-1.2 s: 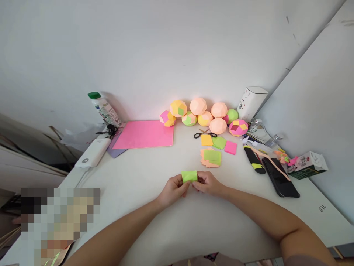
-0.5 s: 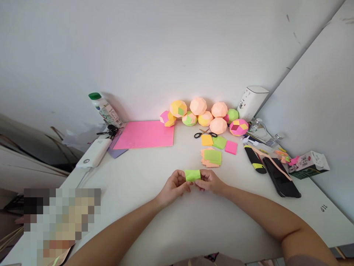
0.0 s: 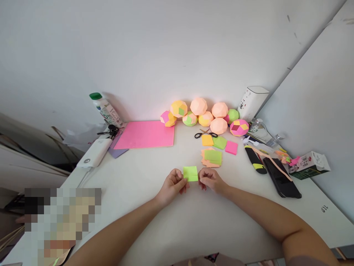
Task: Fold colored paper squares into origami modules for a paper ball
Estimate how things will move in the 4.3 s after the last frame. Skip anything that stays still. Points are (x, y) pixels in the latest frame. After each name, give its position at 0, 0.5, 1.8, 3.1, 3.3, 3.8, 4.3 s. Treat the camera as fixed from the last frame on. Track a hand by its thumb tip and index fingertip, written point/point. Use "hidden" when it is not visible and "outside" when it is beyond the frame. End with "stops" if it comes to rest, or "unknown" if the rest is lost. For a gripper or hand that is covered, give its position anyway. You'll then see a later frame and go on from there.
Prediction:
lime green paper square: (190, 174) (193, 178) (191, 185) (192, 186) stops
left hand: (188, 178)/(180, 177) (188, 178)/(191, 179) (191, 188)/(195, 177) (192, 185)/(196, 189) (192, 185)/(196, 189) (192, 184)/(197, 186) (191, 184)/(198, 184)
right hand: (200, 181)/(203, 182) (196, 179)/(196, 180) (194, 185)/(195, 187) (195, 183)/(198, 182) (194, 184)/(196, 183) stops

